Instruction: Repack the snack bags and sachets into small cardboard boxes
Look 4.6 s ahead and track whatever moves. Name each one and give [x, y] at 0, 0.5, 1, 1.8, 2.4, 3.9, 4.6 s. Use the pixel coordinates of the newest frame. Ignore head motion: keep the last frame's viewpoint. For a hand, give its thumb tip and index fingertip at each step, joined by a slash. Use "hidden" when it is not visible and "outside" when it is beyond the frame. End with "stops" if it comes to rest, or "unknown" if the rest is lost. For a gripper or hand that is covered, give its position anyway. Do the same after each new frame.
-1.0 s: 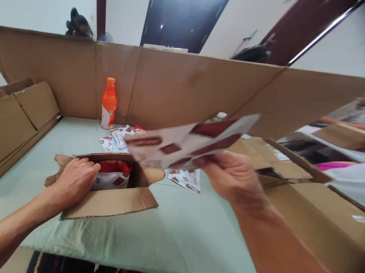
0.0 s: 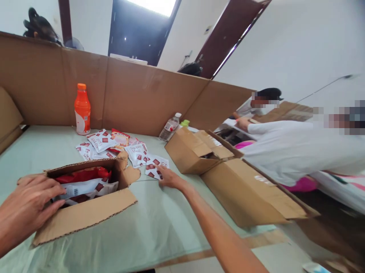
white Super Meal sachet: [156, 167] [157, 165] [168, 161] [90, 190] [88, 193] [91, 203] [91, 203]
left hand: [65, 197]/[67, 197] [62, 197]/[62, 199] [74, 196]/[71, 167] [68, 198]/[70, 202] [66, 204]/[74, 192] [67, 247]/[66, 193] [62, 194]/[63, 168]
right hand: [162, 179]/[153, 165] [164, 173]/[157, 168] [173, 172]/[171, 166] [109, 183]/[104, 187] [111, 191]/[109, 196] [116, 178]/[108, 171] [118, 178]/[109, 172]

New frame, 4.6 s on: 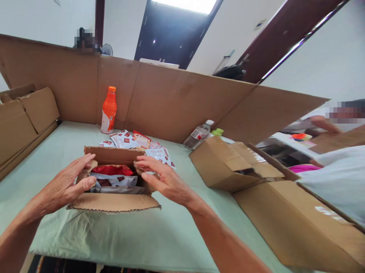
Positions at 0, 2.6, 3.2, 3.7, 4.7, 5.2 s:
small cardboard box with tape: [116, 186] [170, 199] [257, 206] [246, 203] stops
small cardboard box with barcode flap: [16, 129] [16, 129] [16, 129] [16, 129] [16, 129] [54, 155]
white Super Meal sachet: [160, 156] [160, 156] [160, 156] [160, 156] [131, 154] [130, 152]
right hand: [143, 174]/[135, 166] [196, 226]/[188, 191] [276, 214]/[293, 205] [171, 165]/[178, 159] [138, 157]/[140, 154] [138, 157]/[140, 152]

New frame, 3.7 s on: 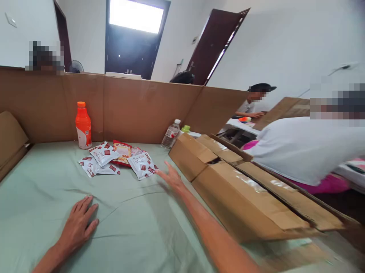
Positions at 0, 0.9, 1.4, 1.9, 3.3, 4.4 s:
small cardboard box with barcode flap: outside outside outside [54, 245] [104, 214] hidden
white Super Meal sachet: [143, 165] [115, 170] [113, 167] [112, 167] [106, 176] hidden
red and orange snack bag: [121, 152] [121, 152] [121, 152] [121, 152] [115, 152] [103, 193]
left hand: [94, 217]/[98, 207] [94, 227]/[97, 210] unknown
right hand: [155, 172]/[160, 164] [123, 170]/[124, 167] [123, 170]/[124, 164] [122, 169]/[122, 164] [120, 167]/[119, 154] [133, 202]/[128, 180]

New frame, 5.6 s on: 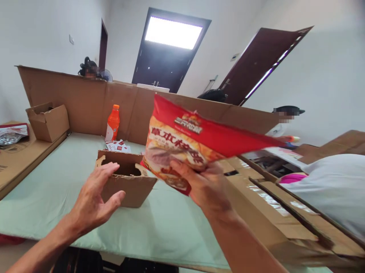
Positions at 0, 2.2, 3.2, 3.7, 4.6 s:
small cardboard box with barcode flap: [127, 182] hidden [128, 192] [128, 192] [124, 189]
white Super Meal sachet: hidden [120, 164] [157, 146] [138, 164] [113, 188]
red and orange snack bag: [191, 146] hidden [125, 185] [125, 185] [116, 193]
right hand: [166, 163]/[169, 153] [129, 166]/[132, 164] [172, 152]/[170, 146] [151, 169]/[145, 178] [131, 196]/[124, 200]

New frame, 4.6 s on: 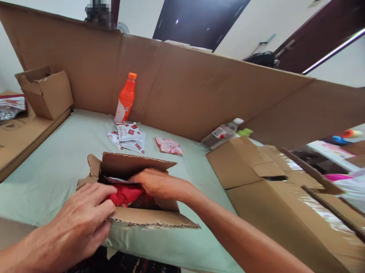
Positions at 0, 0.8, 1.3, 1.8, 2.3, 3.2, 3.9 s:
small cardboard box with barcode flap: [137, 193] [136, 190] [144, 181] [147, 204] [147, 204] [138, 189] [137, 188]
white Super Meal sachet: [121, 180] [130, 183] stops
white Super Meal sachet: [129, 132] [129, 132] [146, 113] [151, 131] [168, 171] [140, 168] [127, 177]
red and orange snack bag: [127, 196] [138, 199] [133, 193] stops
left hand: [102, 213]/[111, 219] [118, 211]/[119, 211] [124, 200]/[132, 172] [135, 168]/[119, 178] [134, 179]/[124, 197] [103, 198]/[106, 197] [100, 202]/[106, 207]
right hand: [142, 194]/[133, 197] [146, 142]/[140, 133] [158, 121]/[152, 124] [199, 155]/[178, 156] [215, 193]/[186, 171] [161, 169]/[149, 171] [148, 180]/[147, 181]

